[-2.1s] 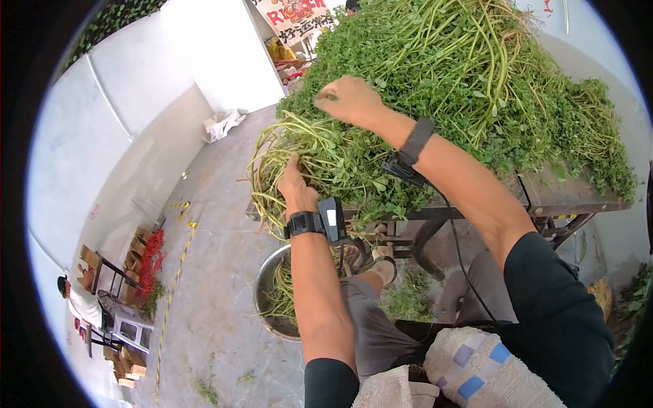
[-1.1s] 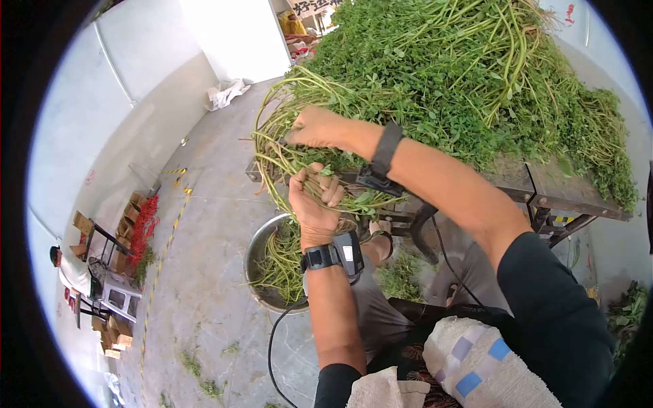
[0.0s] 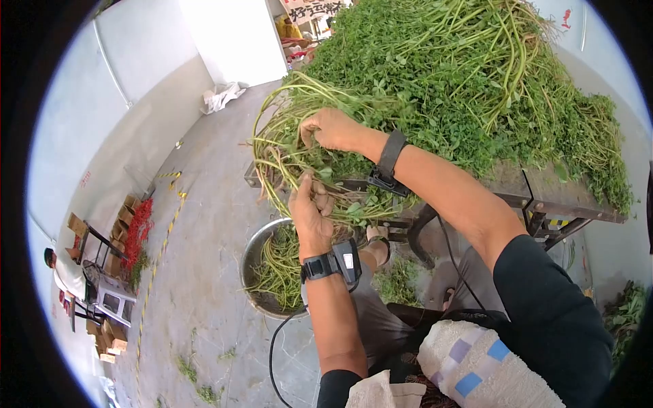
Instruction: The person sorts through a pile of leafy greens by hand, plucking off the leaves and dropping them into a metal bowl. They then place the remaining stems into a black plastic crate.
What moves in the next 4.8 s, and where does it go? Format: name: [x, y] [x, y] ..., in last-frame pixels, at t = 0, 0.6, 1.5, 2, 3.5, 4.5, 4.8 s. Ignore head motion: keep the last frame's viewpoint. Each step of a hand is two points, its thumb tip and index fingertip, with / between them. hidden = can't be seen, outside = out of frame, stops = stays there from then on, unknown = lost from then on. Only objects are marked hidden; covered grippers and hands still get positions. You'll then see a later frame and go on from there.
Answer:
bunch of long green stems: [302, 186] [303, 190] [300, 185] [306, 181] [340, 194] stops
handful of leafy sprigs: hidden hidden hidden hidden [431, 234] [421, 233] [418, 241]
left hand: [305, 174]/[313, 168] [313, 174]/[320, 175] [327, 167]/[332, 168] [318, 171]/[329, 171] [329, 178]/[342, 188] [324, 182]/[340, 187] [330, 182]/[345, 183]
right hand: [322, 137]/[303, 140] [314, 159]/[317, 165] [290, 161]/[299, 157] [318, 152]/[316, 158] [399, 212]/[393, 223] [404, 208]/[399, 212] [398, 217]/[391, 229]

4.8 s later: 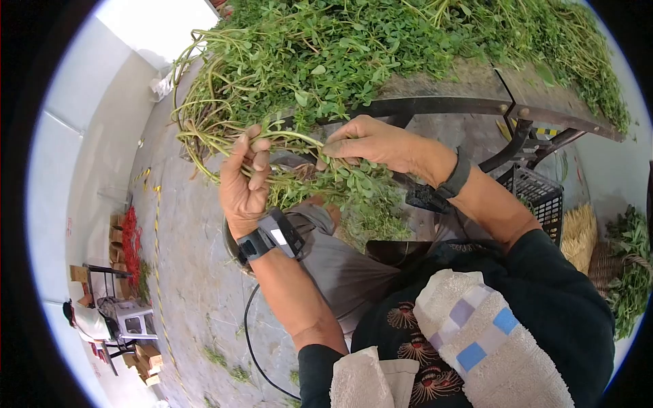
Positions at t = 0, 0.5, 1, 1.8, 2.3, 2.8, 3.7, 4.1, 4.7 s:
bunch of long green stems: [245, 148] [260, 145] [254, 160] [242, 152] [259, 160] [262, 162] [260, 149] [253, 155] [249, 153]
handful of leafy sprigs: [359, 178] [336, 171] [381, 175] [332, 176] [370, 191] [359, 206] [346, 186] [368, 195] [374, 178]
left hand: [237, 136]/[256, 130] [257, 128]/[281, 132] [215, 139]/[242, 126] [231, 131]/[260, 127] [221, 136]/[242, 139] [222, 135]/[250, 127] [238, 135]/[266, 127] [223, 141]/[251, 130] [228, 137]/[256, 127]
right hand: [321, 154]/[323, 170] [322, 130]/[325, 138] [362, 134]/[361, 147] [302, 167]/[310, 157] [330, 168]/[321, 171] [321, 200]/[314, 190] [315, 168]/[324, 167] [334, 183]/[327, 185] [350, 150]/[353, 154]

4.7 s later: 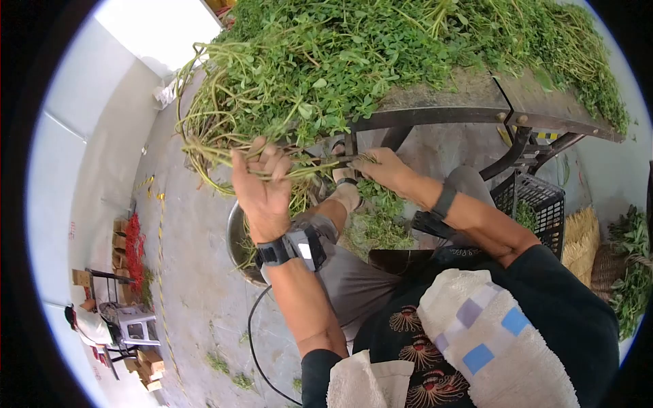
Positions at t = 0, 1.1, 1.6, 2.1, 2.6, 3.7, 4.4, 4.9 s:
bunch of long green stems: [255, 168] [216, 148] [216, 148] hidden hidden hidden hidden hidden
bunch of long leafy stems: hidden [224, 66] [222, 63] [215, 89] [224, 160] [226, 145] [230, 150] [233, 151]
handful of leafy sprigs: [375, 189] [383, 174] [399, 183] [407, 165] [363, 154] [295, 174] [357, 86] [361, 116]
left hand: [233, 149]/[260, 140] [210, 158]/[186, 174] [191, 45]/[199, 48] [174, 74]/[199, 69] [201, 144]/[225, 151] [244, 131]/[244, 124] [224, 139]/[245, 133] [235, 137]/[255, 144]
right hand: [352, 161]/[355, 165] [358, 143]/[354, 152] [380, 158]/[380, 164] [380, 131]/[379, 141] [324, 100]/[332, 116] [262, 139]/[277, 135] [324, 41]/[327, 45] [328, 82]/[337, 86]

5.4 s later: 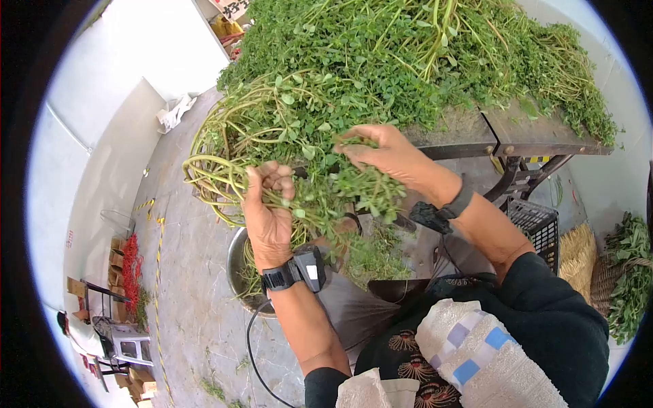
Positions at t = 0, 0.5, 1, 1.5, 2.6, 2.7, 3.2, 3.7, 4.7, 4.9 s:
bunch of long leafy stems: [253, 186] [268, 184] [277, 188] [276, 192] [258, 174] [256, 176] [255, 176] [259, 176] [265, 184] [255, 183]
handful of leafy sprigs: [369, 187] [531, 227] [555, 261] [531, 261] hidden hidden hidden hidden hidden hidden
handful of leafy sprigs: hidden hidden hidden hidden hidden hidden hidden hidden [361, 208] [372, 220]
left hand: [250, 169]/[273, 165] [254, 169]/[269, 169] [249, 166]/[259, 162] [260, 166]/[264, 164] [262, 158]/[288, 152] [262, 158]/[287, 152] [257, 164]/[281, 166] [255, 163]/[287, 158] [252, 167]/[279, 171] [242, 167]/[268, 167]
right hand: [348, 152]/[341, 145] [534, 191]/[536, 187] [558, 241]/[563, 240] [541, 228]/[539, 227] [317, 173]/[311, 166] [315, 177]/[310, 170] [324, 146]/[320, 151] [323, 198]/[314, 195] [342, 177]/[350, 182] [352, 180]/[352, 187]

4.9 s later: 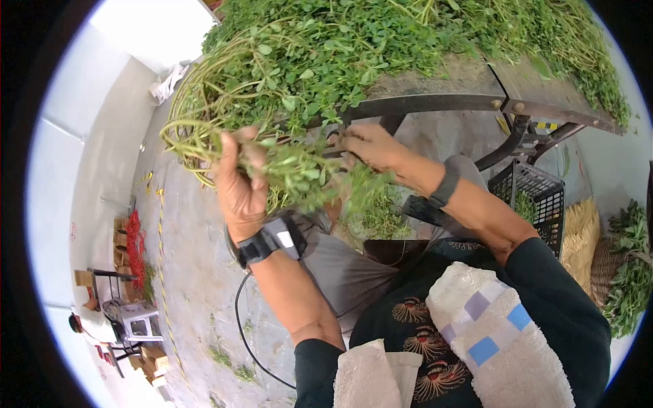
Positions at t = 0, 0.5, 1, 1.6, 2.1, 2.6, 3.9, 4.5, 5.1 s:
bunch of long leafy stems: [235, 153] [224, 145] [215, 145] [214, 142] [219, 150] [226, 144] [235, 152] [240, 143] [228, 150]
handful of leafy sprigs: [365, 184] [321, 175] [319, 164] [307, 169] [310, 106] [321, 191] [355, 203] [364, 195] [383, 156]
left hand: [219, 138]/[247, 134] [240, 122]/[263, 119] [223, 130]/[257, 119] [230, 129]/[264, 114] [239, 130]/[258, 125] [236, 128]/[261, 122] [223, 136]/[245, 130] [252, 129]/[274, 131] [216, 137]/[235, 146]
right hand: [343, 141]/[344, 148] [288, 152]/[295, 146] [287, 149]/[291, 148] [276, 153]/[268, 149] [300, 73]/[302, 85] [294, 174]/[300, 162] [329, 185]/[329, 171] [343, 175]/[347, 166] [359, 112]/[381, 126]

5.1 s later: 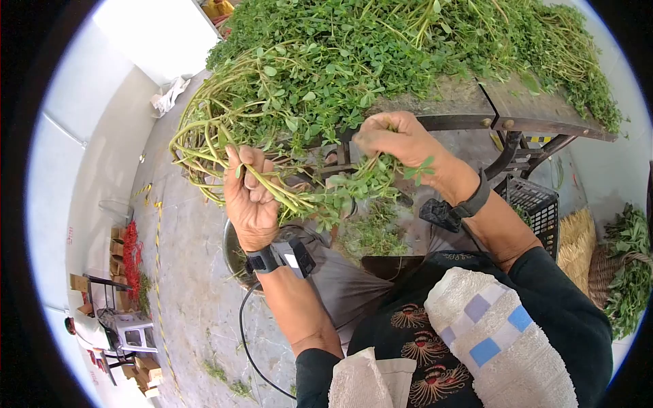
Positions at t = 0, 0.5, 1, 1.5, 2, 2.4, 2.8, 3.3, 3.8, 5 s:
bunch of long leafy stems: [237, 165] [236, 159] [223, 161] [240, 150] [234, 147] [232, 151] stops
handful of leafy sprigs: [380, 173] [364, 207] [386, 180] [370, 188] [345, 188] [354, 181] [377, 177] [360, 155] [368, 188] [354, 200]
left hand: [226, 152]/[244, 161] [237, 144]/[257, 144] [211, 152]/[230, 142] [237, 131]/[265, 103] [251, 127]/[273, 111] [264, 132]/[272, 131] [274, 138]/[273, 127] [279, 136]/[281, 133] [277, 133]/[280, 131] [256, 132]/[271, 125]
right hand: [358, 133]/[378, 146] [328, 197]/[329, 184] [357, 150]/[359, 154] [330, 157]/[322, 154] [308, 164]/[310, 152] [313, 163]/[314, 157] [327, 158]/[326, 156] [332, 117]/[339, 127] [319, 153]/[322, 152] [308, 182]/[307, 170]

